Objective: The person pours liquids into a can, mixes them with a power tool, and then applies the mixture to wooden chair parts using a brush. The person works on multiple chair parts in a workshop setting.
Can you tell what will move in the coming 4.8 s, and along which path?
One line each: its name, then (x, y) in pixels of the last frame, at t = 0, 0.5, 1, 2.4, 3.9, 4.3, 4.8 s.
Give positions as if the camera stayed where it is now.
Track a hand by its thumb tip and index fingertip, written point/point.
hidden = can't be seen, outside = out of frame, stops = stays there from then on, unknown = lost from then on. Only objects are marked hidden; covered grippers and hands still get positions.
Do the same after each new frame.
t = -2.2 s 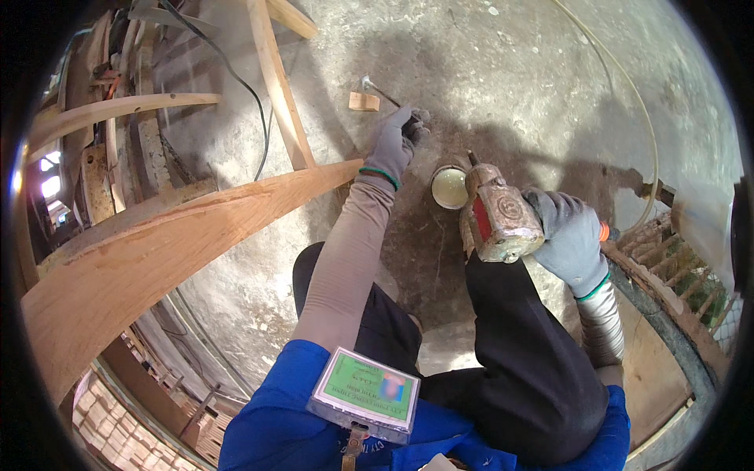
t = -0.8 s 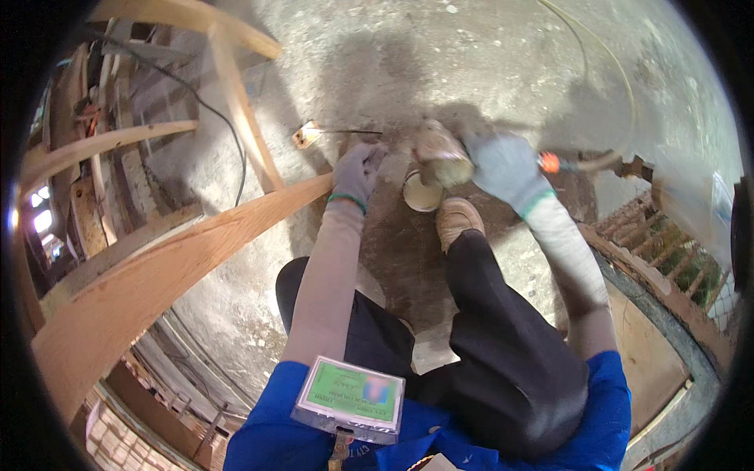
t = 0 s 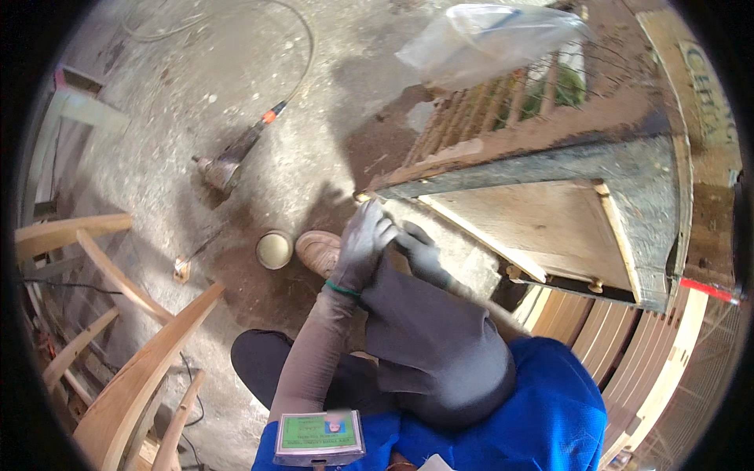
glue can with green handle: (275, 250) (275, 250) (275, 250) (299, 249) hidden hidden hidden
left hand: (376, 217)/(377, 197) (419, 185)/(417, 154) (383, 204)/(382, 183) (339, 305)/(332, 279) unknown
right hand: (402, 230)/(394, 224) (487, 227)/(482, 221) (471, 200)/(463, 188) (444, 159)/(388, 158) (709, 126)/(705, 123) unknown

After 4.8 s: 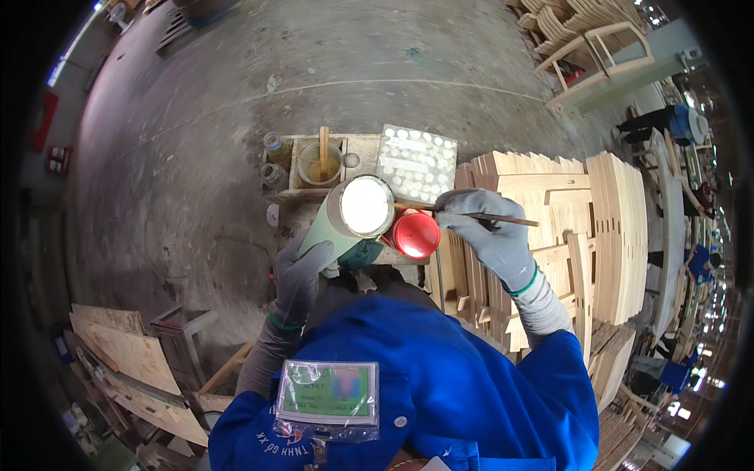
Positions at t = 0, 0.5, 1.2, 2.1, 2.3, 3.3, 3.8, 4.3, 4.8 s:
glue can with green handle: (360, 208) (373, 202) (334, 176) (320, 209) (328, 216) outside outside outside outside
long wooden-handled brush: (465, 213) (436, 203) (440, 168) (435, 167) (445, 163) outside outside outside outside
left hand: (323, 244)/(332, 232) (335, 237)/(344, 238) (316, 237)/(316, 216) (316, 269)/(320, 255) (326, 279)/(325, 261) outside outside outside outside
right hand: (447, 221)/(448, 216) (453, 197)/(442, 198) (450, 163)/(446, 167) (437, 160)/(435, 160) (443, 157)/(441, 158) outside outside outside outside

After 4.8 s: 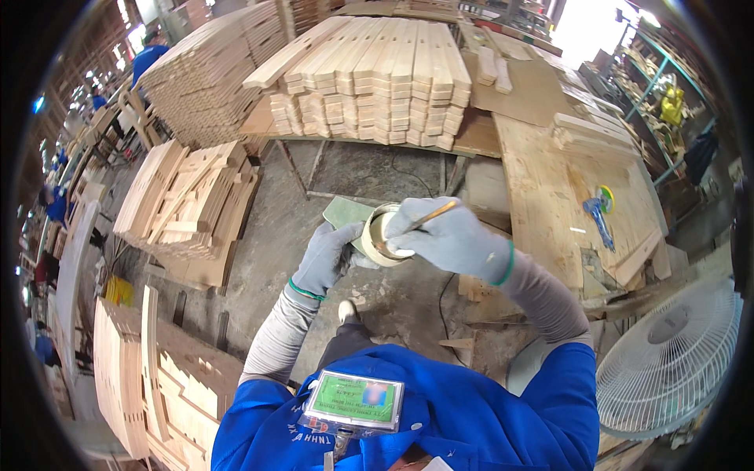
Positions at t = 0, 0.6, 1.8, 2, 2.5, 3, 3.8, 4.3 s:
glue can with green handle: (382, 237) (344, 142) (334, 75) (348, 63) (340, 59) (334, 60) (217, 87) (220, 95)
long wooden-handled brush: (418, 223) hidden (359, 41) (370, 27) (395, 15) (394, 51) (425, 53) (408, 53)
left hand: (359, 224)/(371, 220) (319, 136)/(330, 136) (316, 79)/(323, 71) (328, 69)/(332, 61) (327, 54)/(331, 56) (329, 62)/(327, 56) (210, 94)/(208, 92) (214, 105)/(211, 99)
right hand: (400, 235)/(399, 229) (356, 111)/(359, 111) (345, 48)/(354, 47) (362, 33)/(363, 31) (387, 18)/(392, 16) (390, 53)/(383, 46) (416, 55)/(419, 52) (400, 55)/(407, 49)

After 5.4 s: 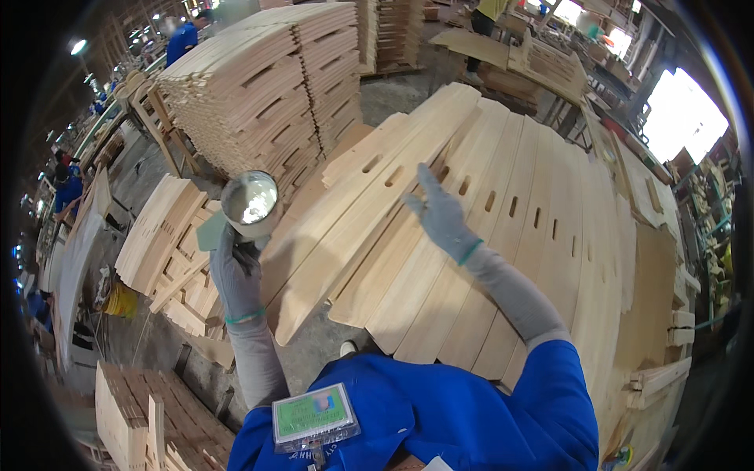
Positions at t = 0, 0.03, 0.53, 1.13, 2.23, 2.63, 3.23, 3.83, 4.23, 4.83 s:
glue can with green handle: (251, 203) (253, 207) (308, 235) (333, 232) (293, 206) (294, 208) (319, 205) (348, 211) (309, 200) (286, 207)
long wooden-handled brush: (431, 188) (429, 180) (399, 195) (383, 187) (361, 132) (362, 128) (382, 145) (384, 173) (422, 128) (408, 120)
left hand: (241, 236)/(231, 217) (237, 234)/(234, 217) (271, 247)/(284, 237) (306, 251)/(307, 233) (255, 215)/(269, 211) (258, 214)/(271, 210) (290, 225)/(295, 209) (318, 239)/(326, 214) (270, 214)/(285, 205) (250, 220)/(259, 209)
right hand: (401, 197)/(422, 163) (407, 189)/(424, 158) (395, 199)/(394, 194) (405, 165)/(397, 174) (356, 136)/(360, 136) (351, 135)/(358, 134) (373, 153)/(372, 150) (405, 145)/(396, 154) (418, 115)/(420, 122) (396, 128)/(405, 128)

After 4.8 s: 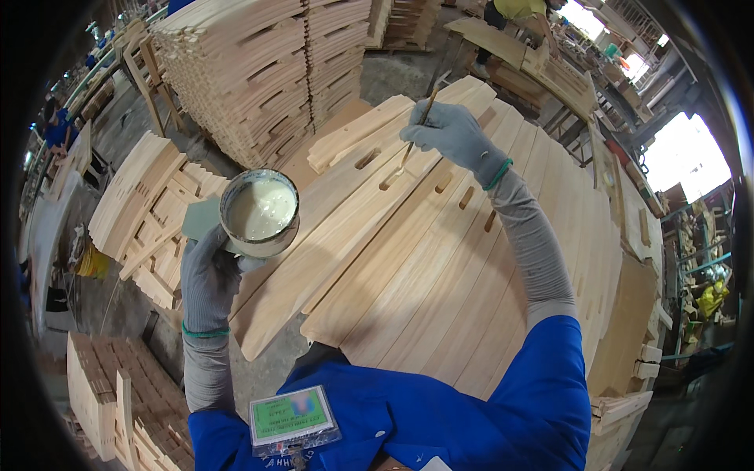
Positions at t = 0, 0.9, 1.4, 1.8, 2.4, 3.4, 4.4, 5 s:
glue can with green handle: (259, 213) (187, 246) (206, 298) (193, 215) (332, 81) (317, 192) (361, 230) (357, 205)
long wooden-handled brush: (419, 125) (451, 126) (403, 111) hidden hidden (541, 208) (422, 205) (419, 110)
pair of long slotted wooden chair legs: (366, 185) (366, 185) (364, 181) (369, 161) (460, 135) (487, 132) stops
left hand: (216, 228)/(228, 213) (169, 281)/(169, 257) (213, 329)/(195, 317) (182, 240)/(186, 220) (306, 84)/(314, 84) (268, 204)/(291, 194) (318, 235)/(335, 222) (322, 207)/(337, 198)
right hand: (403, 133)/(413, 134) (442, 150)/(433, 125) (389, 114)/(389, 109) (410, 108)/(410, 106) (513, 127)/(515, 126) (555, 208)/(552, 199) (446, 189)/(431, 196) (409, 101)/(415, 109)

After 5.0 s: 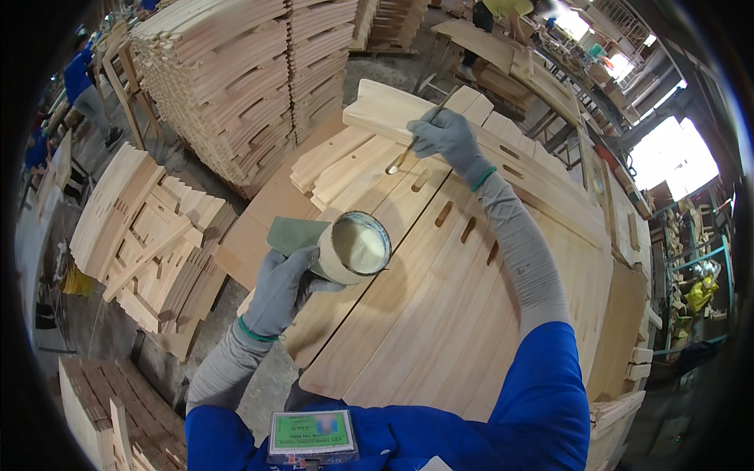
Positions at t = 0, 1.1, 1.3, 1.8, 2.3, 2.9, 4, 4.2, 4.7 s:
glue can with green handle: (355, 247) (340, 241) (349, 251) (369, 262) (372, 257) (375, 257) (380, 269) (395, 273) (395, 273)
long wooden-handled brush: (422, 131) (446, 144) (466, 211) (435, 227) (470, 148) (452, 140) (463, 232) (452, 239) (479, 186)
left hand: (316, 252)/(331, 238) (303, 256)/(313, 244) (304, 257)/(325, 251) (323, 268)/(342, 254) (331, 262)/(349, 250) (333, 263)/(347, 249) (333, 278)/(353, 266) (351, 283)/(365, 267) (354, 279)/(371, 269)
right hand: (411, 121)/(417, 129) (458, 132)/(459, 131) (451, 217)/(449, 210) (456, 211)/(441, 218) (465, 137)/(464, 141) (438, 145)/(445, 147) (487, 226)/(474, 224) (476, 224)/(461, 227) (474, 175)/(475, 180)

